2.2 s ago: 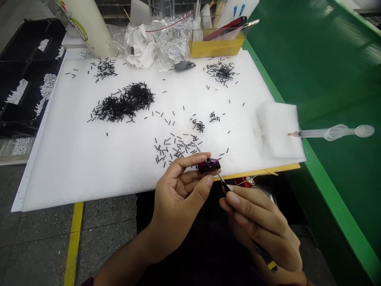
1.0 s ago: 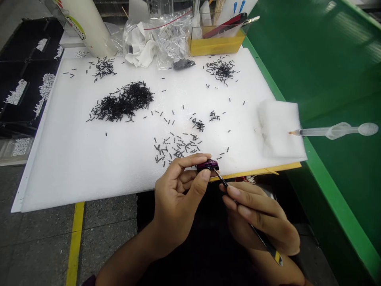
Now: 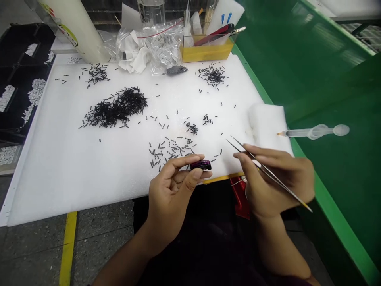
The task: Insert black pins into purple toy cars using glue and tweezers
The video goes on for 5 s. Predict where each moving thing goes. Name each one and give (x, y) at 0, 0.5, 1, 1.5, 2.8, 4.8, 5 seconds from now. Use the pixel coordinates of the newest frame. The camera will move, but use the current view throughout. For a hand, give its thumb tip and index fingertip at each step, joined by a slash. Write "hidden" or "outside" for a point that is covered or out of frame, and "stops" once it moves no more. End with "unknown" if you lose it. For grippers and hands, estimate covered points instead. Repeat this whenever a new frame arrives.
purple toy car: (201, 165) (198, 163) (196, 165) (196, 166) (188, 164) (197, 172) (196, 171)
black tweezers with yellow band: (270, 174) (251, 159) (253, 138) (251, 128) (246, 227) (284, 235) (248, 229)
small black pin: hidden hidden hidden (214, 121) (206, 172) hidden hidden
left hand: (203, 162)/(200, 160) (200, 160)/(198, 157) (204, 165)/(196, 159) (203, 167)/(195, 159) (201, 172)/(188, 160) (202, 169)/(199, 166) (200, 167)/(199, 165)
right hand: (232, 159)/(251, 161) (230, 149)/(235, 152) (225, 129)/(238, 132) (223, 121)/(236, 126) (227, 206)/(223, 225) (239, 198)/(225, 188) (211, 179)/(203, 171)

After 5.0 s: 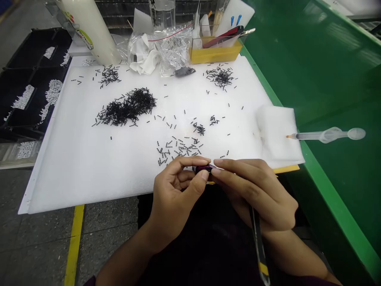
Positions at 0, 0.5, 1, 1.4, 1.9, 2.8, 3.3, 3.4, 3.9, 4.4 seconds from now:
purple toy car: (204, 170) (208, 163) (218, 166) (218, 168) (214, 170) (214, 172) (214, 172) (215, 172) (215, 171) (217, 188)
black tweezers with yellow band: (256, 229) (282, 224) (326, 240) (328, 230) (325, 215) (318, 218) (323, 213) (334, 236) (307, 204) (270, 218)
left hand: (208, 167)/(207, 164) (215, 164)/(217, 154) (228, 166)/(226, 160) (225, 172)/(226, 162) (219, 177)/(224, 164) (222, 179)/(225, 166) (222, 178)/(223, 166) (223, 179)/(223, 166) (223, 175)/(220, 164) (232, 210)/(239, 197)
right hand: (218, 179)/(212, 171) (222, 168)/(221, 161) (232, 173)/(239, 158) (231, 173)/(236, 160) (229, 173)/(237, 171) (229, 177)/(233, 170) (237, 177)/(235, 169) (236, 183)/(235, 168) (247, 179)/(238, 147) (213, 209)/(204, 184)

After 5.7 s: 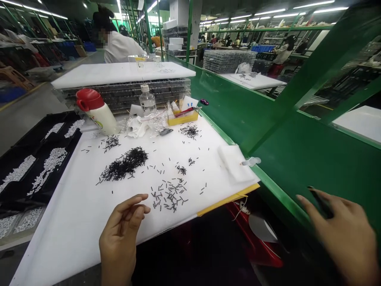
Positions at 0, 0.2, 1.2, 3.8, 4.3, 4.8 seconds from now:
purple toy car: (326, 227) (362, 230) hidden hidden hidden hidden
purple toy car: (204, 102) (204, 102) (204, 102) (224, 110) (210, 118) (157, 147)
black tweezers with yellow band: (321, 203) (262, 201) (218, 171) stops
left hand: (140, 202)/(137, 200) (127, 209)/(125, 207) unknown
right hand: (291, 194)/(295, 191) (248, 192)/(244, 188) (215, 172)/(212, 165) (210, 100)/(216, 99) (216, 103)/(222, 103) (170, 136)/(172, 125)

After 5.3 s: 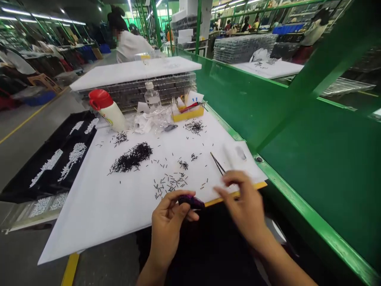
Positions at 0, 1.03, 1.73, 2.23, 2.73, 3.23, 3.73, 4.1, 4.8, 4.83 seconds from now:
purple toy car: (191, 203) (199, 190) (200, 191) (199, 191) (185, 192) (148, 205) (149, 204) (166, 195) (170, 196) (170, 196)
black tweezers with yellow band: (218, 165) (218, 165) (218, 165) (218, 165) (218, 165) (219, 170) (207, 189) (207, 205) (220, 240) (220, 240)
clear glue syringe: (257, 159) (259, 214) (246, 206) (245, 180) (244, 164) stops
small black pin: hidden hidden hidden hidden hidden hidden hidden (176, 201) (190, 203) (190, 203)
left hand: (189, 195)/(190, 193) (204, 193)/(202, 185) (204, 195)/(203, 186) (204, 195)/(202, 186) (187, 197)/(185, 185) (150, 206)/(147, 199) (152, 204)/(149, 198) (180, 202)/(168, 188) (182, 202)/(171, 189) (183, 202)/(171, 189)
right hand: (216, 183)/(224, 179) (265, 218)/(254, 232) (252, 203)/(249, 219) unknown

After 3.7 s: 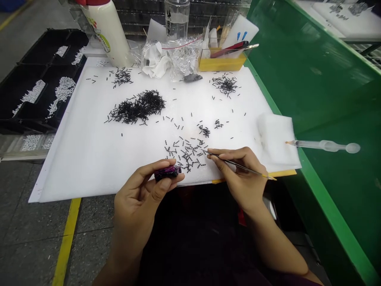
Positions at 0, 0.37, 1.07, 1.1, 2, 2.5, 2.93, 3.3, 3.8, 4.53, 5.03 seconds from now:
purple toy car: (167, 172) (192, 165) (199, 168) (200, 168) (212, 169) (213, 169) (212, 170) (209, 170) (209, 169) (208, 169) (206, 169)
black tweezers with yellow band: (241, 166) (258, 192) (257, 231) (258, 231) (253, 226) (246, 219) (243, 220) (244, 214) (238, 214) (250, 155) (249, 159)
small black pin: hidden (207, 176) (216, 178) (216, 179) (226, 173) hidden hidden hidden hidden hidden hidden
left hand: (171, 172)/(168, 164) (213, 179)/(196, 157) (217, 179)/(205, 159) (217, 179)/(205, 159) (221, 173)/(216, 160) (222, 172)/(216, 161) (217, 170)/(215, 164) (213, 169)/(211, 166) (214, 168)/(211, 166) (210, 172)/(209, 165) (211, 171)/(207, 164)
right hand: (214, 159)/(224, 160) (232, 181)/(251, 188) (233, 208)/(232, 224) (233, 209)/(232, 224) (236, 208)/(231, 214) (229, 208)/(226, 209) (225, 209)/(227, 209) (221, 198)/(230, 205) (217, 198)/(222, 206) (224, 147)/(237, 148) (225, 152)/(235, 154)

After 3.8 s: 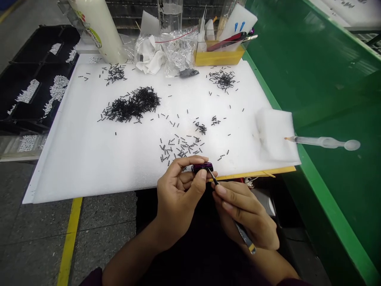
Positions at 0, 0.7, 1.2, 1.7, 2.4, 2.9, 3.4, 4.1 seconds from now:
purple toy car: (202, 168) (201, 167) (199, 167) (202, 165) (194, 166) (203, 169) (206, 171) (207, 172)
black tweezers with yellow band: (232, 213) (245, 152) (244, 156) (264, 207) (255, 238) (250, 236) stops
left hand: (207, 166)/(204, 164) (203, 171)/(202, 163) (204, 169)/(200, 163) (214, 170)/(204, 158) (213, 174)/(193, 160) (215, 177)/(206, 163) (214, 177)/(209, 167) (214, 175)/(209, 167)
right hand: (212, 196)/(215, 205) (220, 144)/(233, 145) (220, 149)/(230, 151) (239, 198)/(252, 209) (238, 217)/(235, 232) unknown

